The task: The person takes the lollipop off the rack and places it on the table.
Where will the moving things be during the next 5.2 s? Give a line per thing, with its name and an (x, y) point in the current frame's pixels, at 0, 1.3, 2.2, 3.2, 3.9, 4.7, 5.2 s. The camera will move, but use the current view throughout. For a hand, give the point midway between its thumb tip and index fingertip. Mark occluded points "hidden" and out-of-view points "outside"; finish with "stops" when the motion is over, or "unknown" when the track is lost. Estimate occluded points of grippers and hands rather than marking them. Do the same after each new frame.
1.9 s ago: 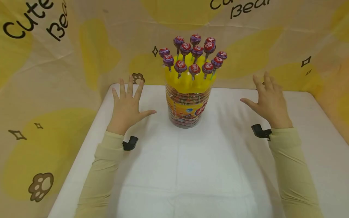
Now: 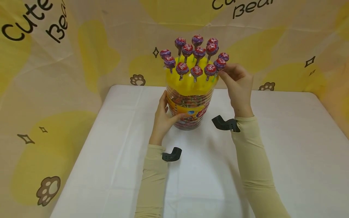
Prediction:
purple lollipop with green stick: (224, 59) (228, 92) (214, 113) stops
right hand: (218, 68) (224, 99) (214, 117) (219, 114) (223, 102) (217, 79) (214, 76)

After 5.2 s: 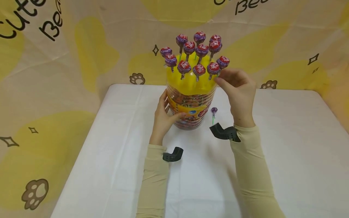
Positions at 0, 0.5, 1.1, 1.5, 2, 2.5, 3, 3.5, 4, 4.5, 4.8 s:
purple lollipop with green stick: (222, 65) (222, 64) (231, 61) (234, 70) (230, 91) (225, 106) (224, 113) (222, 113) stops
right hand: (217, 74) (215, 73) (220, 70) (223, 76) (224, 97) (222, 112) (221, 119) (221, 118) (220, 118) (221, 117) (223, 116)

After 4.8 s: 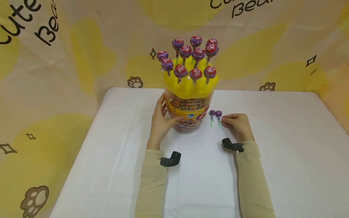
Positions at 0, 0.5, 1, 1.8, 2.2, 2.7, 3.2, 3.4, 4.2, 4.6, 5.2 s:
purple lollipop with yellow stick: (212, 42) (212, 42) (212, 42) (212, 42) (212, 42) (212, 42) (218, 43) (223, 42) (233, 63) (232, 83) (230, 99)
right hand: (221, 118) (223, 109) (224, 93) (218, 65) (210, 57) (209, 57) (211, 51) (215, 50) (227, 71) (228, 89) (228, 104)

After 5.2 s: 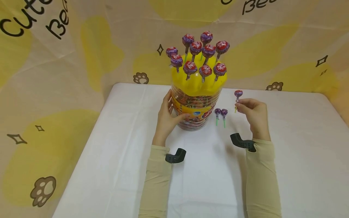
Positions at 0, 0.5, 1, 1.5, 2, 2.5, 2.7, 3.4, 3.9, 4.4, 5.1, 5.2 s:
purple lollipop with yellow stick: (238, 97) (235, 107) (233, 112) stops
right hand: (235, 103) (233, 112) (232, 118) (232, 118) (232, 119) (234, 118) (235, 115) (241, 96) (231, 78) (222, 63) (216, 61) (215, 60)

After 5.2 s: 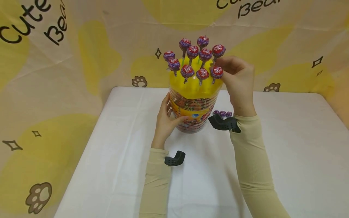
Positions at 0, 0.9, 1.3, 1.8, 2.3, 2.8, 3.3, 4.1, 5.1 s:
purple lollipop with yellow stick: (218, 53) (221, 49) (227, 51) (238, 61) (238, 84) (242, 98) (239, 111) (238, 115) (236, 116)
right hand: (212, 63) (214, 56) (218, 57) (229, 68) (232, 88) (237, 102) (236, 115) (235, 120) (236, 120)

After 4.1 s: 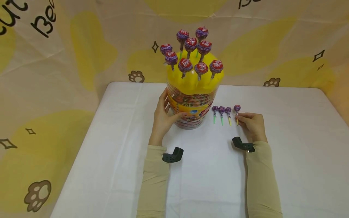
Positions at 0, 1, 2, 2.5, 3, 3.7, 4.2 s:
right hand: (235, 116) (236, 116) (236, 117) (236, 110) (240, 98) (224, 82) (213, 78)

